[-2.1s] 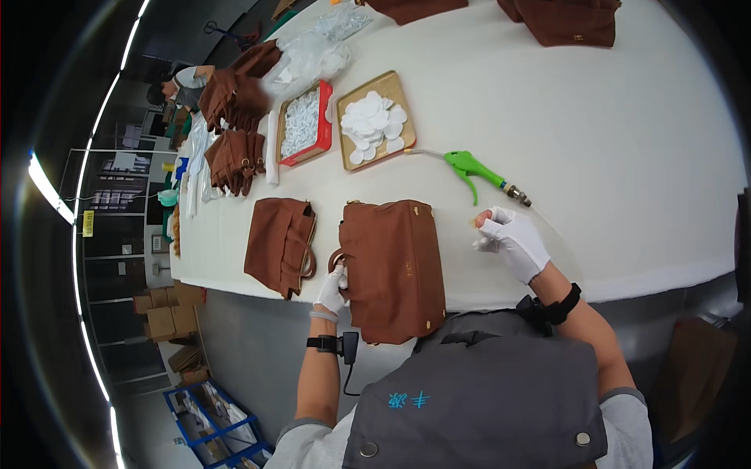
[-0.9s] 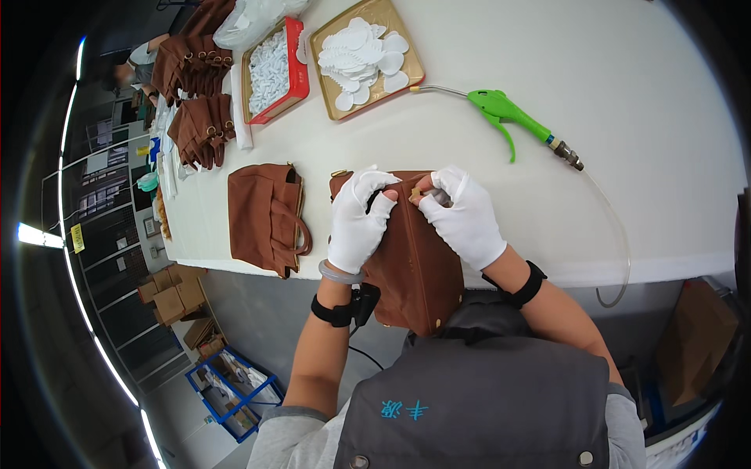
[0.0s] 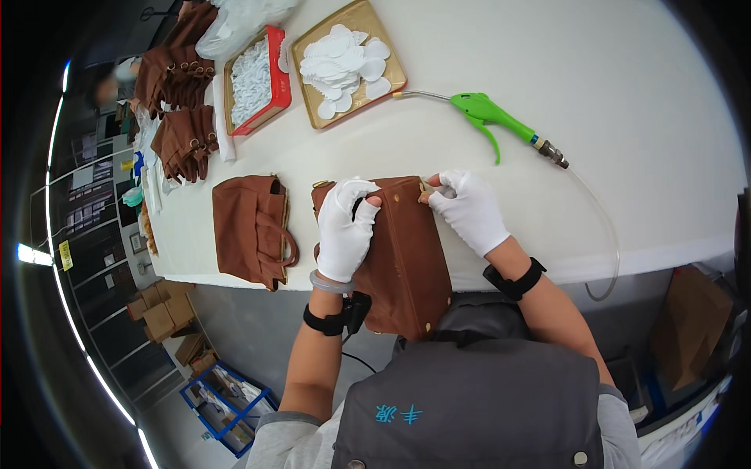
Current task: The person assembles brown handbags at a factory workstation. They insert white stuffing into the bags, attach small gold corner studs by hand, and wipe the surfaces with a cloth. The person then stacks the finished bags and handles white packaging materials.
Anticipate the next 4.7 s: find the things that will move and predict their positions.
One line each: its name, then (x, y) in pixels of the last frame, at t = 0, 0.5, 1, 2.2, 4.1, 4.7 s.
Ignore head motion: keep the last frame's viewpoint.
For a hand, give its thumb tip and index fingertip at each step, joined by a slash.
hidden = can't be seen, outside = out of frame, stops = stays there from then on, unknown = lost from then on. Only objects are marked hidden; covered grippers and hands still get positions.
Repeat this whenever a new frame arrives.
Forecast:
brown leather handbag: (393, 258) (392, 258) (388, 264) (390, 269) (376, 270) (368, 269)
small tan wad of rubber or tape: (425, 193) (442, 167) (417, 178) (440, 296) (422, 310) (414, 312)
left hand: (378, 199)/(371, 192) (369, 193)/(363, 190) (371, 186)/(365, 183) (359, 168)/(357, 168) (370, 167)/(366, 165) (375, 168)/(368, 165)
right hand: (433, 192)/(436, 195) (440, 172)/(439, 177) (421, 182)/(421, 185) (454, 305)/(451, 306) (429, 316)/(438, 323) (424, 313)/(425, 312)

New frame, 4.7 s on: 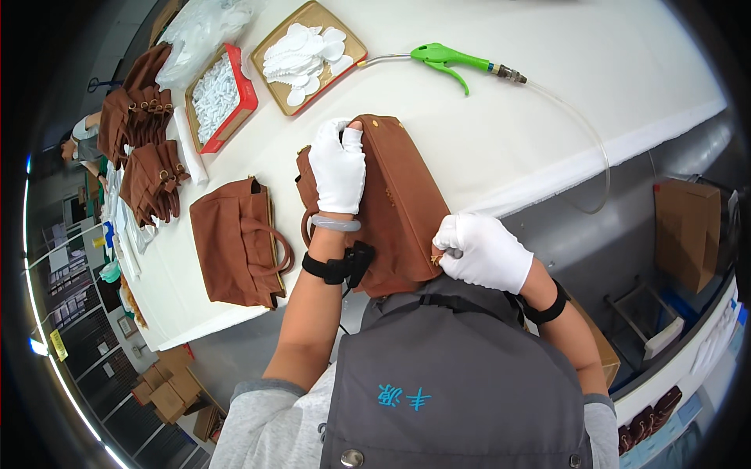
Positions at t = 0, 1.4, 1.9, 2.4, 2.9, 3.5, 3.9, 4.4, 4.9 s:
brown leather handbag: (379, 206) (166, 112) (131, 278) (169, 255) (174, 271) stops
brown leather handbag: hidden outside outside outside outside outside (427, 139) (431, 160) (432, 168)
small tan wad of rubber or tape: (437, 256) (586, 105) (462, 79) (516, 44) (603, 75) (638, 85) (597, 73) (488, 103) (407, 100)
left hand: (356, 123)/(349, 126) (81, 185)/(87, 189) (97, 306)/(101, 309) (136, 235)/(129, 238) unknown
right hand: (448, 252)/(448, 252) (591, 110)/(585, 103) (465, 80)/(460, 74) (518, 46)/(518, 44) (602, 76)/(605, 79) (638, 87)/(639, 90) (597, 75)/(596, 75) (485, 102)/(484, 106) (412, 101)/(417, 104)

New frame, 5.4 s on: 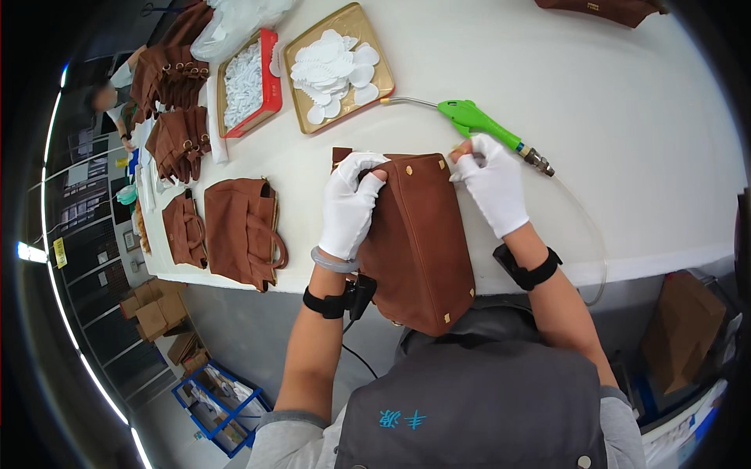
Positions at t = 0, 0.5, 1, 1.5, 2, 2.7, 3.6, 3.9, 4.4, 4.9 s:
small tan wad of rubber or tape: (453, 155) (414, 165) (414, 170) (436, 176) (418, 162) (440, 161) (452, 162) (461, 159) (457, 150) (455, 157)
right hand: (447, 155)/(449, 158) (423, 168)/(427, 167) (424, 173)/(427, 171) (436, 178)/(442, 176) (424, 167)/(432, 166) (451, 166)/(452, 164) (450, 162)/(452, 178) (459, 160)/(461, 174) (454, 153)/(454, 162) (455, 162)/(454, 169)

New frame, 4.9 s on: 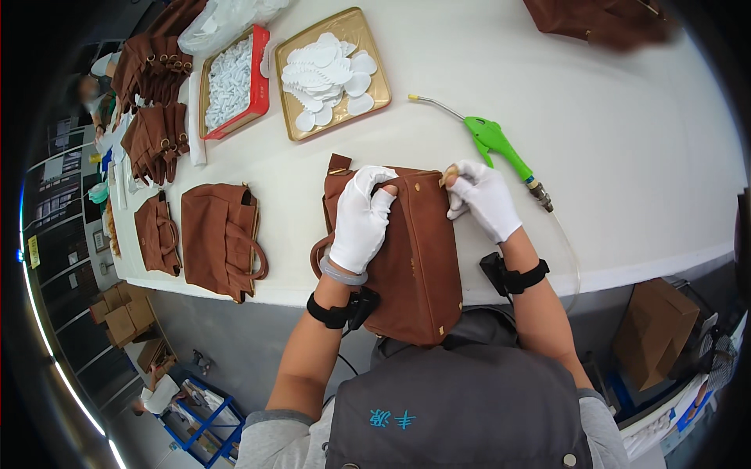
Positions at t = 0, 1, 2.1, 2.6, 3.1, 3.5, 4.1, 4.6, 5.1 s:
small tan wad of rubber or tape: (448, 175) (478, 206) (444, 228) (443, 199) (442, 181) (450, 187) (446, 179) (449, 179) (478, 254)
left hand: (392, 188)/(390, 178) (446, 223)/(447, 211) (435, 229)/(446, 227) (448, 251)/(447, 251) (400, 169)/(406, 165) (409, 183)/(406, 172) (409, 182)/(401, 176) (404, 176)/(401, 174) (387, 171)/(385, 170)
right hand: (447, 180)/(446, 187) (472, 211)/(475, 209) (453, 242)/(456, 217) (480, 225)/(483, 216) (444, 177)/(446, 181) (452, 183)/(452, 186) (453, 182)/(455, 179) (456, 179)/(453, 171) (481, 256)/(480, 256)

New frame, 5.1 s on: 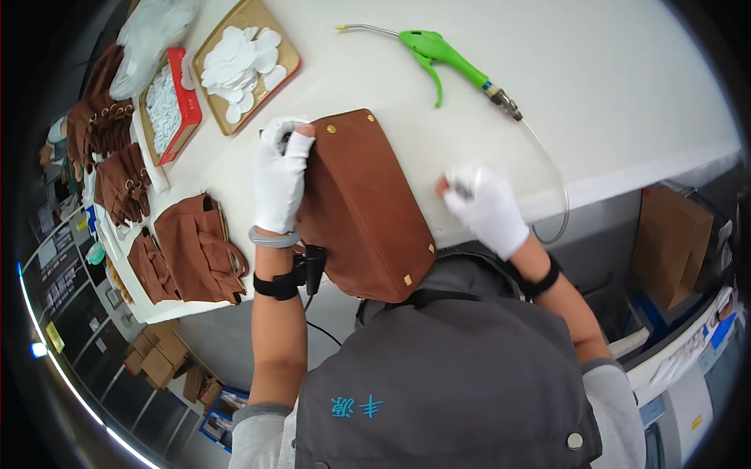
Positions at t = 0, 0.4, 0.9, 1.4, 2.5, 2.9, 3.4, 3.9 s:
brown leather handbag: (361, 205) (357, 203) (357, 204) (355, 205) (362, 202) (363, 202) (365, 202) (416, 214)
small tan wad of rubber or tape: (440, 188) (427, 244) (451, 254) (413, 272) (411, 273) (412, 272) (427, 295) (559, 202)
left hand: (308, 129)/(309, 129) (302, 131)/(298, 123) (304, 130)/(301, 125) (311, 128)/(308, 124) (318, 124)/(314, 121) (319, 125)/(313, 122) (327, 127)/(320, 123) (513, 208)/(526, 178)
right hand: (445, 189)/(443, 190) (438, 244)/(440, 246) (459, 257)/(457, 259) (417, 271)/(426, 271) (416, 266)/(433, 269) (419, 265)/(433, 266) (435, 291)/(443, 295) (565, 201)/(566, 200)

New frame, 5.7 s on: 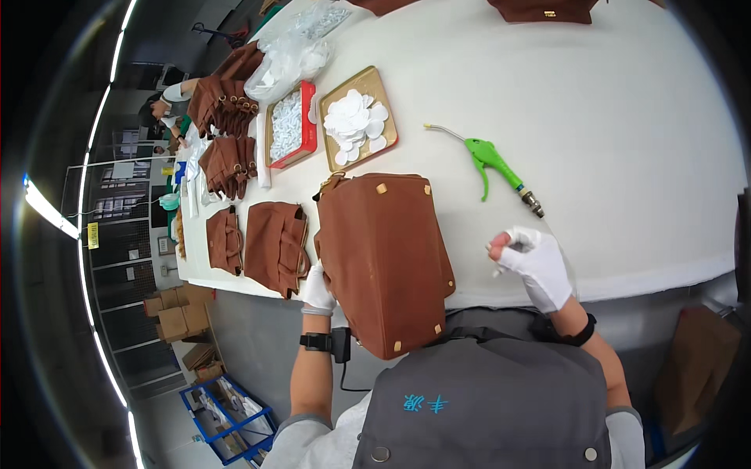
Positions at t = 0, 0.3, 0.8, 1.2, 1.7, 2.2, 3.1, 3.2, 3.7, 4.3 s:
brown leather handbag: (381, 260) (383, 265) (384, 264) (387, 262) (390, 257) stops
small tan wad of rubber or tape: (490, 247) (428, 186) (420, 206) (427, 195) (389, 177) (382, 188) (394, 193) (405, 190) (402, 197) (401, 188)
left hand: (317, 254)/(331, 243) (330, 255)/(342, 243) (335, 253)/(344, 241) (332, 248)/(344, 240) (330, 243)/(344, 235) stops
right hand: (495, 251)/(494, 246) (437, 188)/(435, 185) (432, 208)/(429, 207) (434, 195)/(436, 192) (401, 185)/(398, 181) (391, 200)/(388, 193) (418, 198)/(409, 196) (427, 191)/(417, 188) (413, 206)/(410, 198) (409, 195)/(410, 193)

